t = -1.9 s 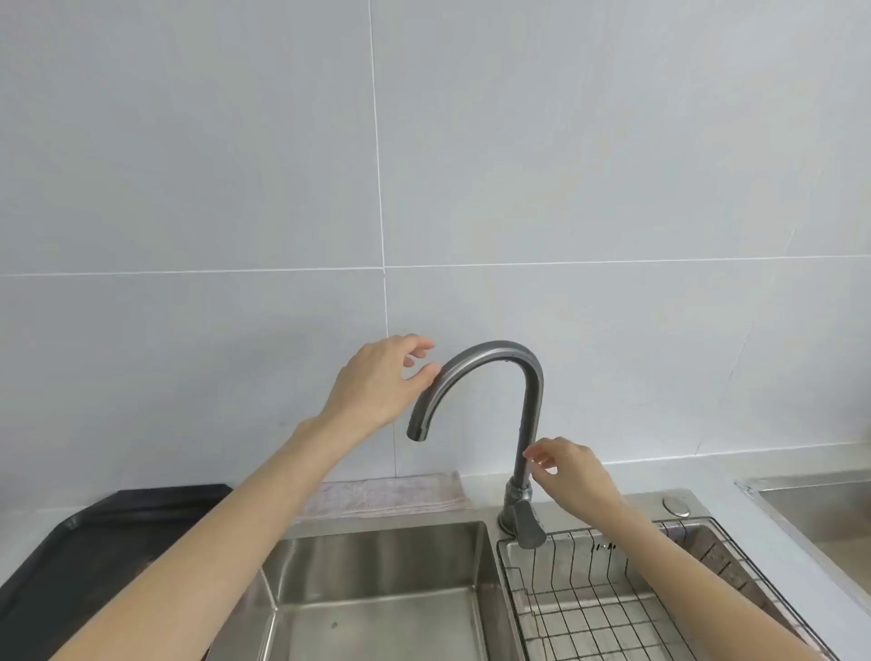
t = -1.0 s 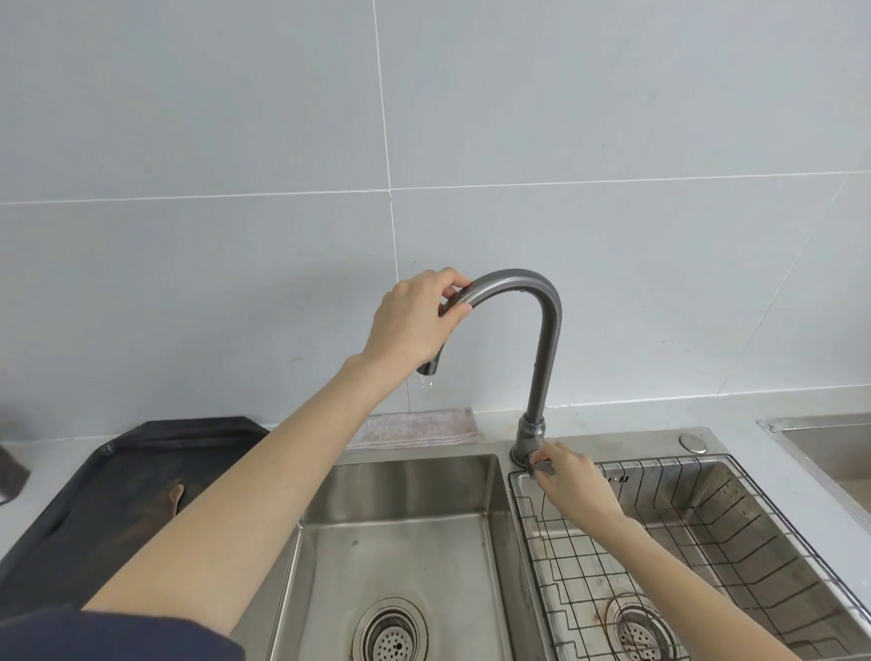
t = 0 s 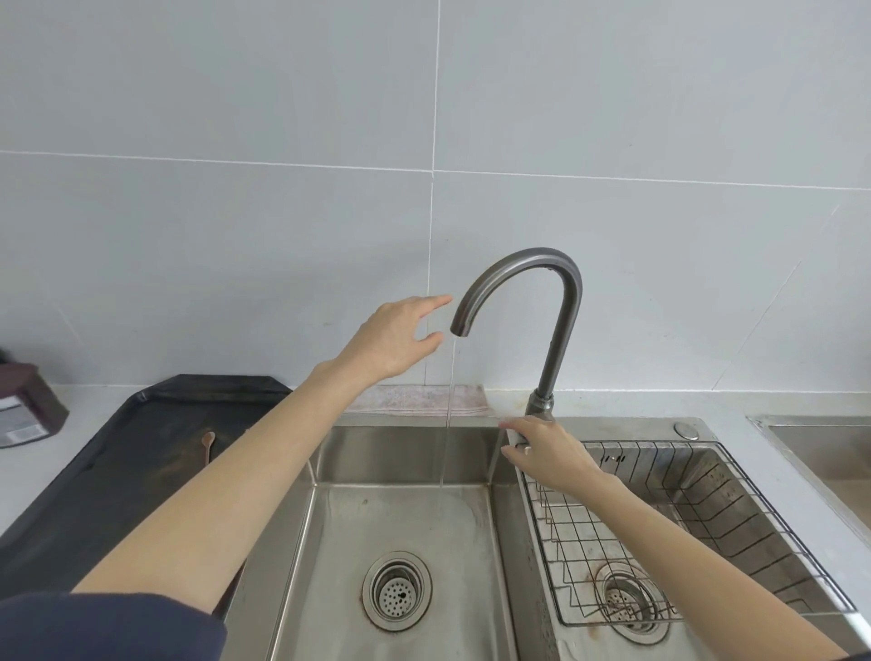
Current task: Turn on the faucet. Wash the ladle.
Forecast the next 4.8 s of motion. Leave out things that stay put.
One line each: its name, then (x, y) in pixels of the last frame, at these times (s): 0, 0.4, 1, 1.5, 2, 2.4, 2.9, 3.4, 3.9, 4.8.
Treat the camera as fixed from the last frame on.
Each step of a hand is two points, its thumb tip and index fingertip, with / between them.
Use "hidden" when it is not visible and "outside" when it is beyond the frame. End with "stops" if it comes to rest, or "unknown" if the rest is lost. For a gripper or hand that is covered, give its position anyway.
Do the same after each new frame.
twisted metal bar spoon with fork end: hidden hidden (190, 509) (197, 509) (210, 487) (299, 471) (430, 477) (465, 454) (459, 458) (465, 439)
left hand: (435, 331)/(443, 292) (317, 400)/(324, 367) (199, 501)/(200, 489) (209, 503)/(200, 514) (221, 481)/(220, 484) (311, 465)/(310, 465) (422, 413)/(430, 416) (459, 383)/(465, 381) (448, 373)/(459, 373) (459, 373)/(470, 375)
right hand: (499, 441)/(493, 416) (392, 460)/(388, 436) (243, 496)/(243, 490) (197, 539)/(216, 545) (215, 521)/(224, 520) (315, 519)/(316, 520) (441, 532)/(441, 533) (464, 514)/(465, 518) (463, 517)/(464, 523) (463, 496)/(475, 499)

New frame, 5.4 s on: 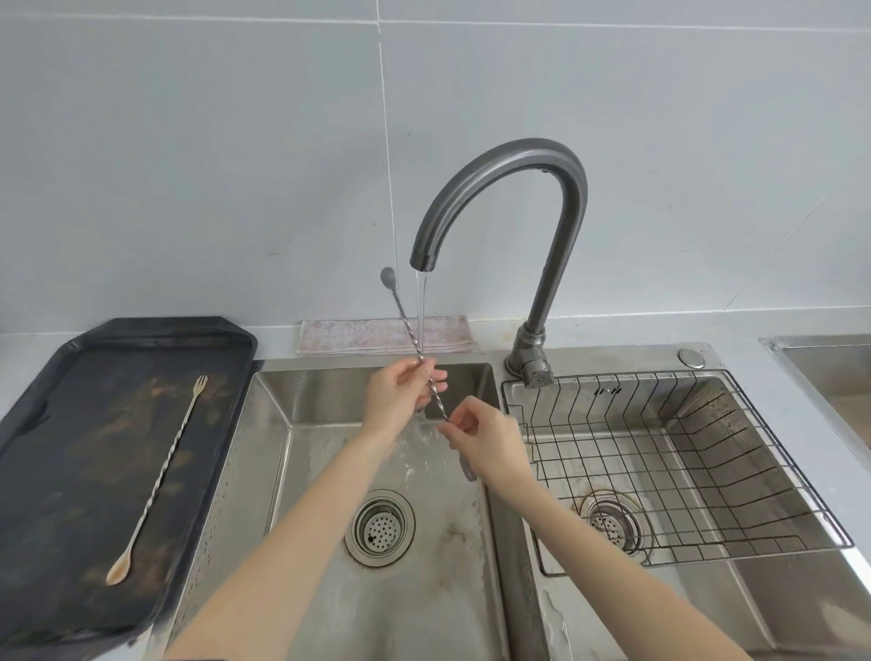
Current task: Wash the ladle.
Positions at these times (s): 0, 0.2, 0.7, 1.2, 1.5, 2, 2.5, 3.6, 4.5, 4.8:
twisted metal bar spoon with fork end: (427, 373) (412, 374) (407, 369) (414, 373) (417, 376) (417, 375) (430, 358) (351, 323) (370, 458) (377, 489)
left hand: (428, 360)/(436, 361) (410, 359)/(419, 361) (397, 376)/(409, 389) (432, 341)/(436, 345) (421, 349)/(429, 357) (429, 327)/(436, 350) (432, 310)/(444, 315) (275, 305)/(298, 308) (304, 458)/(305, 455) (312, 492)/(321, 489)
right hand: (440, 421)/(451, 431) (453, 419)/(450, 419) (432, 330)/(425, 334) (418, 302)/(413, 301) (403, 317)/(397, 316) (430, 302)/(416, 304) (435, 393)/(427, 398) (425, 328)/(421, 328) (445, 459)/(443, 462) (446, 489)/(445, 497)

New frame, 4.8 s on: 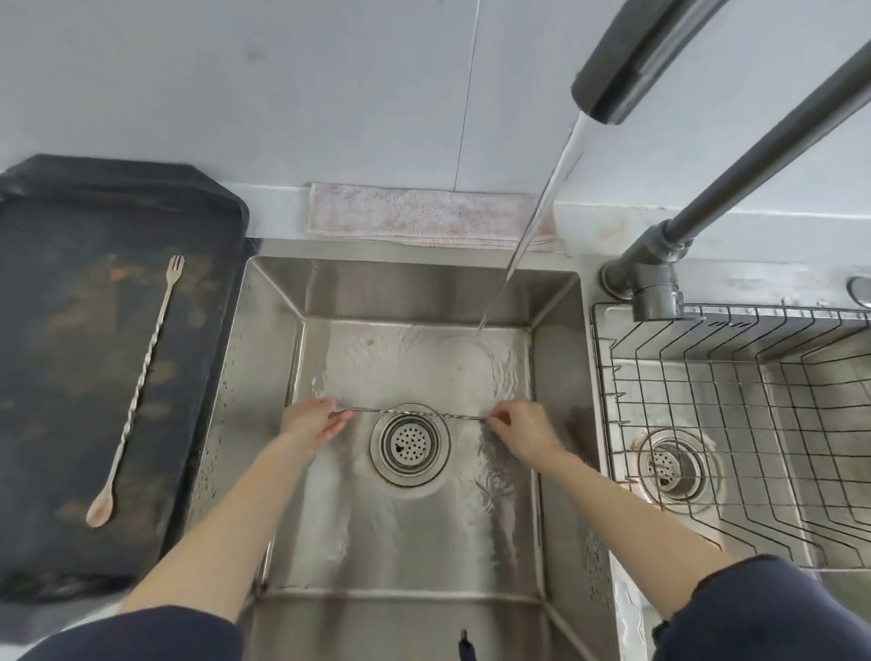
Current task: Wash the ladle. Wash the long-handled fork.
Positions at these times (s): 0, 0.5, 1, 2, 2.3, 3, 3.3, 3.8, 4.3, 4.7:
twisted metal bar spoon with fork end: (411, 413) (410, 412) (416, 435) stops
twisted metal bar spoon with fork end: (140, 384) (140, 384) (140, 384) (140, 384) outside (45, 489) (283, 464) (447, 401) (450, 411) (462, 408)
left hand: (333, 405)/(343, 401) (340, 406)/(340, 406) (320, 411)/(310, 386) (131, 404)/(118, 396) (136, 402)/(133, 405) (203, 396)/(208, 391) (331, 407)/(333, 395) (443, 386)/(438, 383) (446, 396)/(440, 396) (450, 408)/(456, 383)
right hand: (492, 418)/(490, 425) (490, 416)/(483, 417) (465, 434)/(463, 399) (158, 401)/(163, 377) (162, 401)/(172, 378) (210, 353)/(227, 328) (368, 322)/(366, 310) (524, 223)/(513, 225) (501, 239)/(477, 236) (547, 228)/(550, 174)

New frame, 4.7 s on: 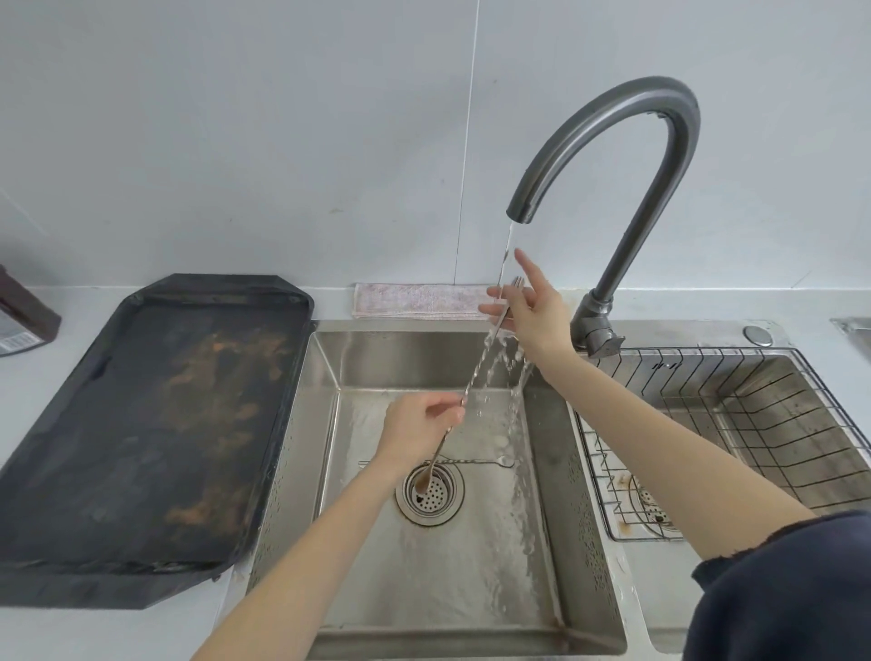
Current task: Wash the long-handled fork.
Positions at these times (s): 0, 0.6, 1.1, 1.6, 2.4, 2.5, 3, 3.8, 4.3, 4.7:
twisted metal bar spoon with fork end: (471, 383) (486, 337) (509, 365) (496, 355) (505, 356) (505, 357) (478, 317) (435, 337) (431, 434) (429, 486)
left hand: (463, 405)/(466, 393) (476, 311)/(499, 313) (510, 271)/(522, 274) (494, 256)/(510, 268) (512, 280)/(522, 281) (508, 263)/(521, 274) (470, 281)/(477, 272) (388, 325)/(397, 327) (370, 422)/(373, 422) (368, 478)/(365, 479)
right hand: (511, 285)/(510, 258) (496, 375)/(489, 387) (502, 420)/(505, 436) (493, 422)/(498, 445) (494, 416)/(508, 434) (497, 417)/(504, 435) (498, 353)/(494, 347) (505, 339)/(502, 337) (502, 441)/(497, 443) (495, 484)/(494, 487)

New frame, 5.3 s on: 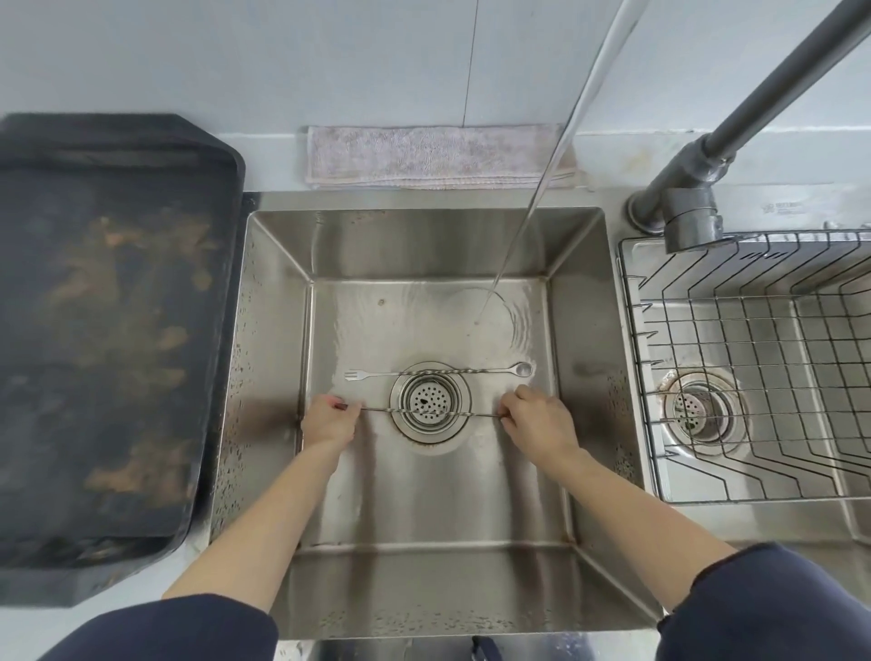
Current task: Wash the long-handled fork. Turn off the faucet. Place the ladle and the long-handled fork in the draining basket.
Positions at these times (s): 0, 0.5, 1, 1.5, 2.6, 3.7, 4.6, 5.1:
gray faucet lever handle: (698, 234) (698, 234) (698, 234) (705, 233) (684, 215) (710, 225) stops
twisted metal bar spoon with fork end: (427, 413) (433, 417) (433, 417) (433, 417) (433, 417) (436, 410) (447, 389) (593, 397)
left hand: (357, 401)/(349, 405) (364, 373)/(351, 365) (473, 183)/(428, 123) outside outside (407, 406)/(412, 398) (420, 377)/(421, 372) (534, 380)/(528, 365)
right hand: (507, 408)/(504, 405) (521, 398)/(510, 375) (638, 314)/(624, 277) (772, 249)/(743, 232) (695, 221)/(677, 195) (487, 401)/(485, 395) (522, 375)/(511, 369) (701, 391)/(683, 388)

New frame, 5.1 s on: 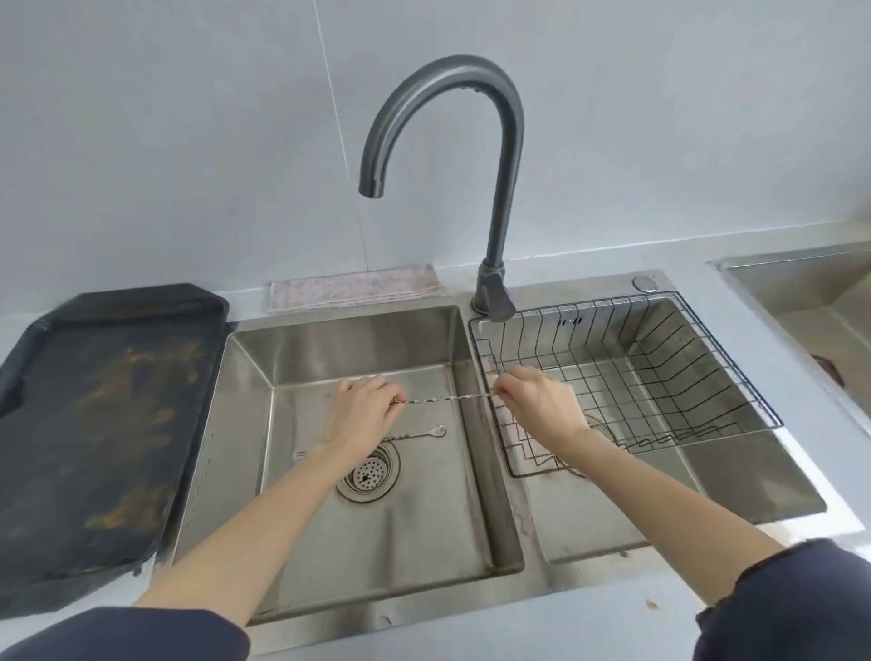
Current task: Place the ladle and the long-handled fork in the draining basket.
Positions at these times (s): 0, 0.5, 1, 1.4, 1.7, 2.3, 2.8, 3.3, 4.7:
twisted metal bar spoon with fork end: (385, 440) (385, 440) (385, 440) (385, 440) (385, 440) (385, 440) (385, 440) (385, 440) (364, 427)
twisted metal bar spoon with fork end: (438, 399) (571, 379) (587, 365) (576, 377) (577, 380) stops
left hand: (402, 396)/(403, 392) (519, 375)/(517, 375) (546, 362)/(542, 366) (533, 375)/(533, 382) (536, 375)/(534, 378) (508, 362)/(506, 348) (383, 406)/(385, 372) (336, 427)/(332, 404) (329, 423)/(333, 424)
right hand: (507, 388)/(500, 390) (635, 361)/(624, 359) (639, 352)/(630, 355) (629, 369)/(620, 373) (629, 372)/(618, 373) (589, 365)/(578, 352) (470, 378)/(457, 355) (410, 405)/(401, 388) (412, 412)/(405, 411)

